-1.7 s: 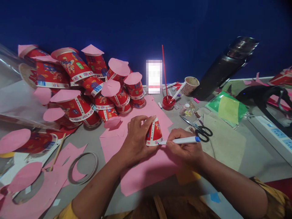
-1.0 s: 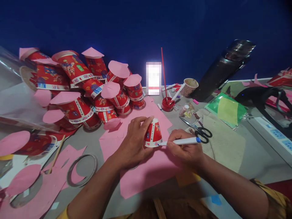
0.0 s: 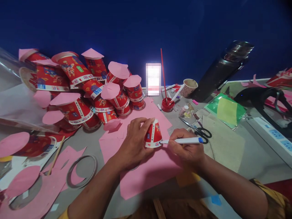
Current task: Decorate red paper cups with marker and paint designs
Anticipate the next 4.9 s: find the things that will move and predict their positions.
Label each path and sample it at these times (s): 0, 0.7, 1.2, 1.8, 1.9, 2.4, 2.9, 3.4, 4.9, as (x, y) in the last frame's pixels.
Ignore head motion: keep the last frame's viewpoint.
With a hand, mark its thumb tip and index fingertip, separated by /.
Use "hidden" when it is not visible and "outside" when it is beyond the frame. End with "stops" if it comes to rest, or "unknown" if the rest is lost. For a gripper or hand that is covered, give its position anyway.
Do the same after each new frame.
red patterned paper cup: (153, 134) (154, 135) (154, 135) (154, 135) (154, 135) (153, 133) (154, 130) (160, 132) (150, 131)
white marker with blue end: (182, 141) (181, 141) (179, 144) (179, 144) (179, 143) (187, 136) (183, 134) (174, 126) (188, 138)
left hand: (157, 143)/(156, 120) (157, 144)/(156, 119) (157, 143)/(156, 119) (157, 144)/(156, 119) (157, 144)/(156, 119) (157, 143)/(153, 117) (156, 139)/(151, 114) (163, 145)/(162, 111) (145, 145)/(144, 117)
right hand: (169, 140)/(169, 145) (168, 140)/(168, 145) (166, 142)/(167, 147) (166, 142)/(166, 147) (166, 142)/(166, 147) (173, 135)/(173, 136) (168, 141)/(168, 126) (162, 146)/(165, 117) (176, 140)/(176, 138)

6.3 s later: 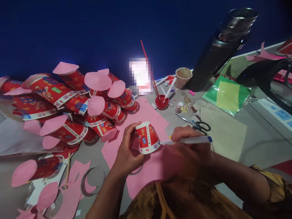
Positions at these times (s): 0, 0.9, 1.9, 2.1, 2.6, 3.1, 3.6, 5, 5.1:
white marker with blue end: (186, 141) (179, 151) (178, 153) (177, 153) (178, 153) (177, 153) (179, 151) stops
left hand: (145, 151)/(139, 124) (146, 149)/(142, 126) (148, 150)/(142, 126) (148, 150)/(142, 126) stops
right hand: (173, 145)/(174, 146) (165, 154)/(168, 154) (164, 156)/(166, 157) (164, 156)/(166, 158) (163, 155)/(166, 158) (164, 156)/(167, 157) (164, 155)/(167, 156) (166, 152)/(168, 154) (166, 152)/(168, 154)

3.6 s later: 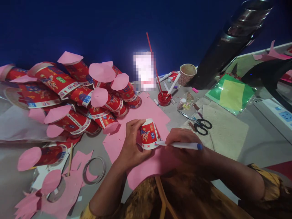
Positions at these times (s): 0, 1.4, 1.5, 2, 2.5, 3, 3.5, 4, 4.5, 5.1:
right hand: (165, 148)/(167, 149) (167, 145)/(169, 147) (167, 145)/(168, 147) (168, 144)/(170, 149) (167, 146)/(169, 150) (168, 145)/(169, 149) (169, 143)/(171, 149) (167, 147)/(170, 150) stops

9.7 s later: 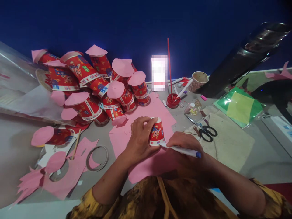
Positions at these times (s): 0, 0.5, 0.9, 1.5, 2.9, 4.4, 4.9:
red patterned paper cup: (156, 131) (156, 132) (156, 131) (156, 132) (157, 132) (160, 135) (165, 130)
white marker with blue end: (180, 149) (181, 148) (182, 147) (184, 148) (182, 150) (175, 132) (184, 125)
left hand: (158, 141)/(158, 119) (158, 141)/(158, 118) (159, 141)/(157, 118) (159, 141)/(157, 118) (158, 142)/(157, 119) (167, 148)/(162, 120) (163, 142)/(157, 114)
right hand: (169, 148)/(168, 152) (170, 146)/(169, 151) (171, 146)/(170, 150) (172, 145)/(171, 151) (172, 149)/(171, 153) (162, 154)/(162, 121) (173, 153)/(175, 113)

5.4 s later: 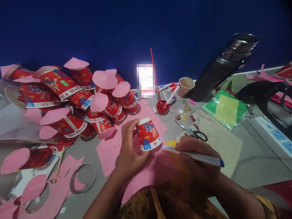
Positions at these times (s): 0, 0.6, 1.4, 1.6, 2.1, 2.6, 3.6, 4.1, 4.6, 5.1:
red patterned paper cup: (149, 134) (150, 135) (151, 136) (151, 136) (152, 137) (152, 137) (153, 138) (154, 139) stops
left hand: (146, 145)/(141, 120) (149, 145)/(144, 121) (150, 146)/(146, 123) (150, 145)/(146, 122) (152, 146)/(147, 123) (150, 147)/(147, 123) (150, 148)/(148, 124) (152, 149)/(149, 125) (152, 149)/(150, 126) (152, 150)/(151, 127)

